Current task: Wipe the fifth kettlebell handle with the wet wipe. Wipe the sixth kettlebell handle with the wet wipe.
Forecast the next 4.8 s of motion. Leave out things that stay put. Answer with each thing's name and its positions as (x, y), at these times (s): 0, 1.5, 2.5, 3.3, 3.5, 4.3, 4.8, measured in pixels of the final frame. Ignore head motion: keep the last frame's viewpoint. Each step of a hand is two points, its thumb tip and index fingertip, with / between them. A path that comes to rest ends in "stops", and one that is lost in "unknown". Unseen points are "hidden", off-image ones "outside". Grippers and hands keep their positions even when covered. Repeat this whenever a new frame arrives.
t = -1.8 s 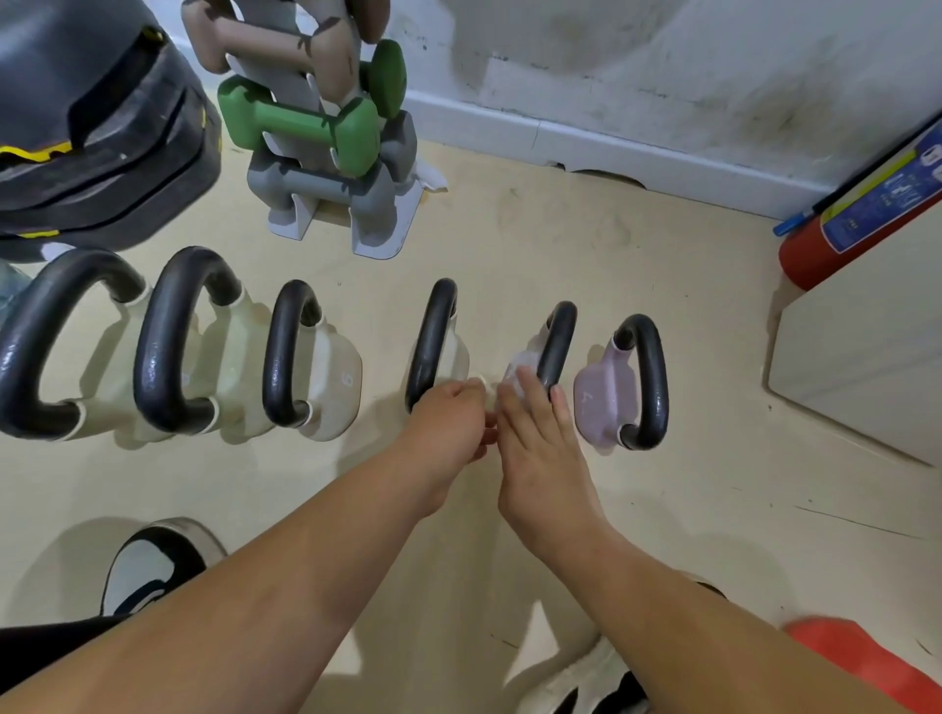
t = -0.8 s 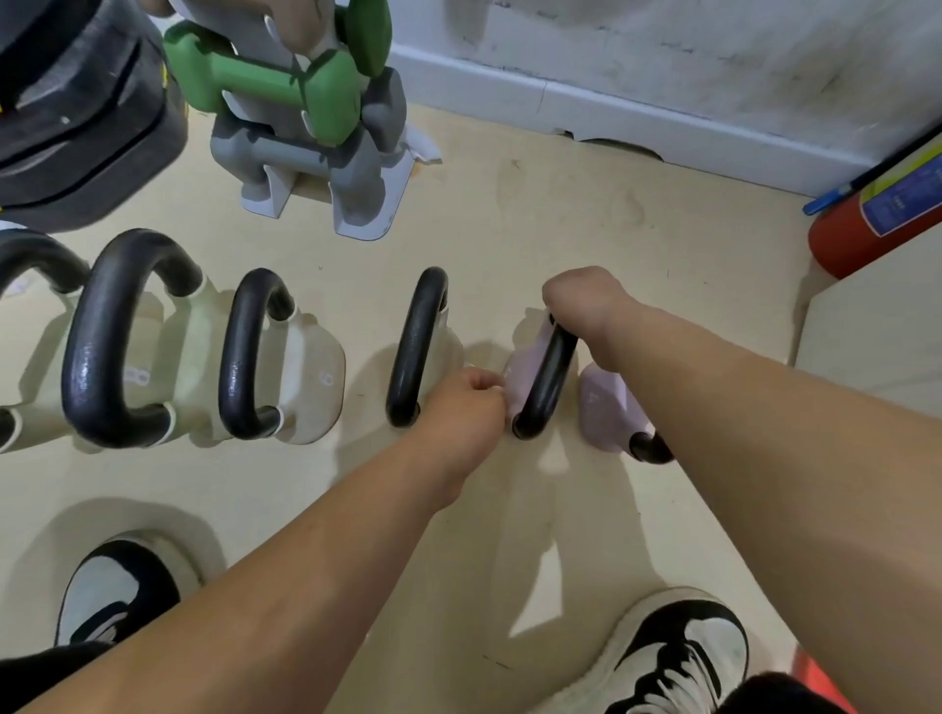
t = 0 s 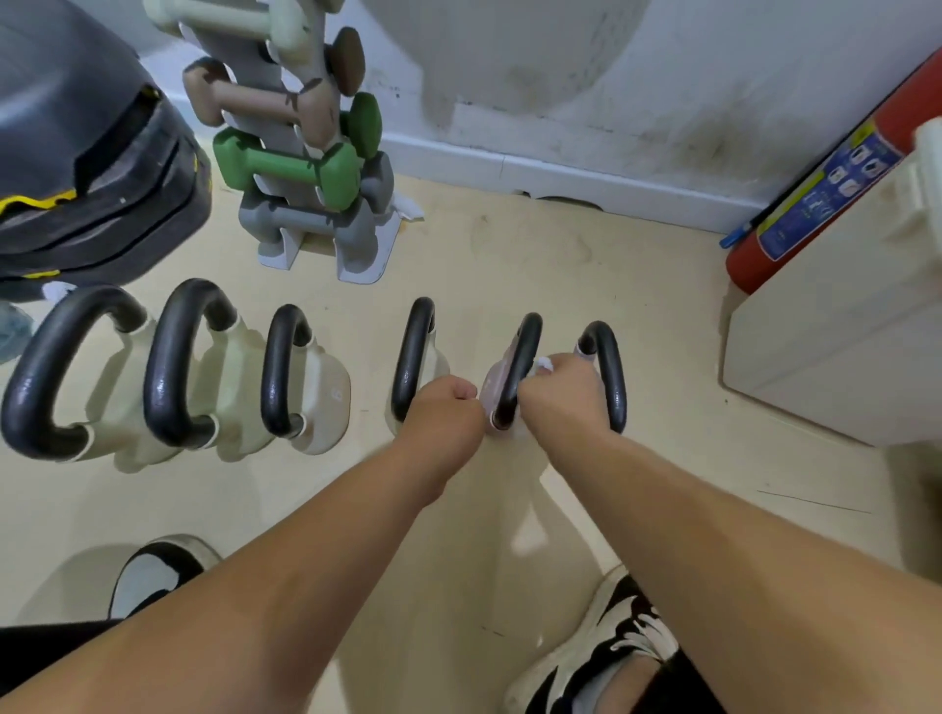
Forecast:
white wet wipe: (543, 364) hidden hidden (596, 368) (595, 361) (604, 368) (610, 373)
left hand: (473, 408)/(487, 402) (610, 353)/(600, 338) (648, 423)/(629, 372) (615, 389)/(623, 399) (630, 387)/(609, 361) (595, 462)/(600, 478) (615, 377)/(630, 373)
right hand: (535, 382)/(525, 388) (659, 314)/(618, 332) (641, 349)/(616, 354) (642, 349)/(603, 356) (645, 353)/(605, 362) (653, 386)/(631, 386) (631, 387)/(614, 391)

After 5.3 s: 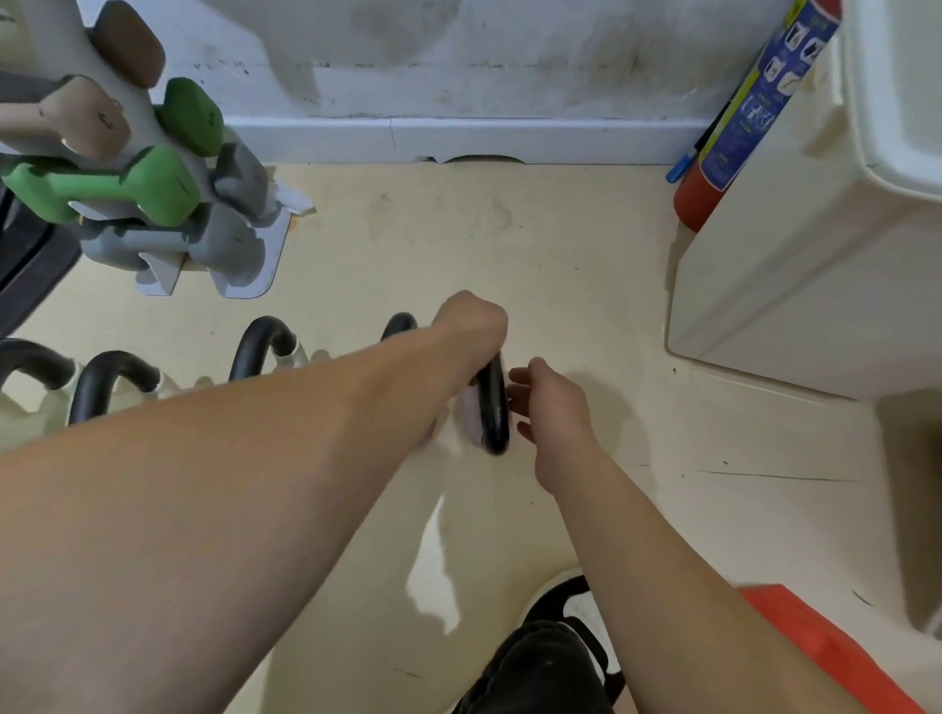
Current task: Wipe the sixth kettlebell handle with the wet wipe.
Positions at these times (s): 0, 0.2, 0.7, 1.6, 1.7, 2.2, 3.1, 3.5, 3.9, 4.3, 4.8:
white wet wipe: (478, 356) (476, 347) (464, 353) (443, 364) (473, 338) (474, 342) (462, 388) (479, 389) (355, 304) (341, 417) (213, 444)
left hand: (485, 326)/(479, 320) (505, 404)/(492, 344) (503, 332)/(493, 352) (468, 335)/(474, 341) (499, 315)/(508, 326) (452, 391)/(474, 382) (449, 442)/(468, 438) (432, 457)/(445, 437) (347, 483)/(369, 468) (315, 495)/(338, 482) (236, 488)/(240, 486)
right hand: (531, 370)/(504, 381) (533, 359)/(506, 362) (549, 365)/(516, 371) (523, 353)/(511, 374) (524, 330)/(503, 357) (488, 347)/(477, 326) (494, 334)/(476, 345) (502, 407)/(465, 399) (373, 316)/(373, 297) (361, 414)/(357, 409) (196, 404)/(223, 434)

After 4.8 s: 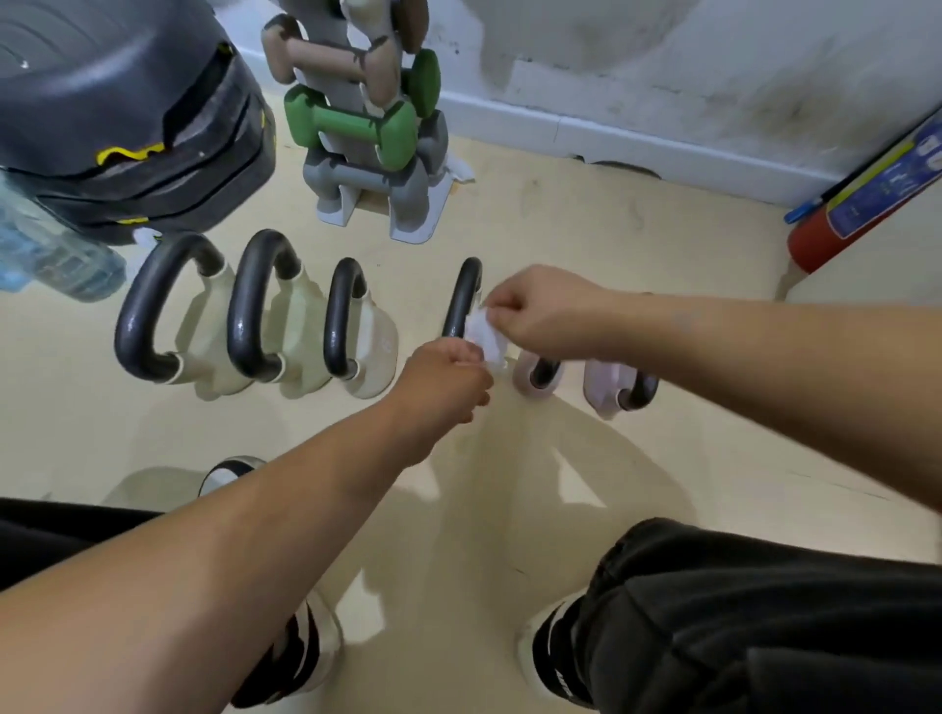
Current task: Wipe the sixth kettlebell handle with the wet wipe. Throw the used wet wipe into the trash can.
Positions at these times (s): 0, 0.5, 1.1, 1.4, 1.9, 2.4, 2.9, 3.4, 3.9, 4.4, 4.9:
white wet wipe: (484, 336) (375, 352) (348, 298) (359, 368) (240, 327) (141, 300) (272, 335) (500, 236) outside hidden hidden
left hand: (487, 373)/(486, 373) (400, 358)/(399, 347) (336, 301)/(328, 309) (314, 361)/(334, 347) (216, 347)/(220, 356) (117, 334)/(111, 324) (235, 356)/(250, 335) (505, 222)/(503, 188) outside outside outside
right hand: (494, 302)/(497, 330) (399, 337)/(404, 352) (349, 296)/(365, 316) (350, 276)/(346, 295) (270, 274)/(261, 292) (252, 280)/(243, 303) (285, 293)/(288, 316) (587, 216)/(549, 214) outside outside outside

